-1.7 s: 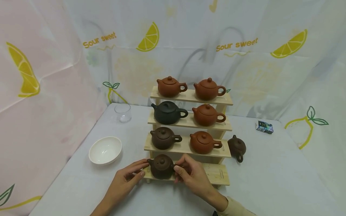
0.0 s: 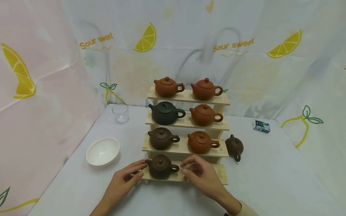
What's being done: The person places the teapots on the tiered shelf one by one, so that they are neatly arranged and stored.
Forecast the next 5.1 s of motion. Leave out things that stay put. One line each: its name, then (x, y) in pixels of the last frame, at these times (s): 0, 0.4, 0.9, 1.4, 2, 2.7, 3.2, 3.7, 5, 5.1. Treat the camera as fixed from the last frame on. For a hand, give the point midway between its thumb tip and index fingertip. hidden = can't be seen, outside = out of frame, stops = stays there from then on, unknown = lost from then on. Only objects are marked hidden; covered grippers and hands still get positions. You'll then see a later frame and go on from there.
round dark brown clay teapot: (235, 146) (235, 146) (235, 146) (235, 146) (235, 147) (235, 147) (236, 149) (237, 148) (244, 141) (245, 141)
right hand: (179, 169) (195, 175) (234, 163) (244, 152) (237, 156) (239, 155) (242, 157) (243, 156) (253, 150) (253, 150)

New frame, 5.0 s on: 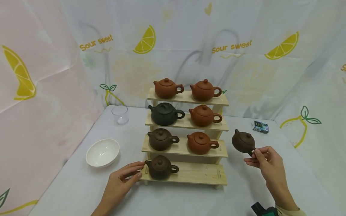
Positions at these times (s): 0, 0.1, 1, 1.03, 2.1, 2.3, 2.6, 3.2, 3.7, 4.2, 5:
round dark brown clay teapot: (243, 142) (244, 142) (247, 142) (248, 142) (232, 151) (228, 153) (221, 156) (211, 166) (202, 172) (201, 172) (199, 172)
right hand: (252, 151) (252, 151) (259, 152) (259, 153) (247, 161) (243, 162) (236, 165) (225, 172) (216, 177) (214, 176) (211, 175)

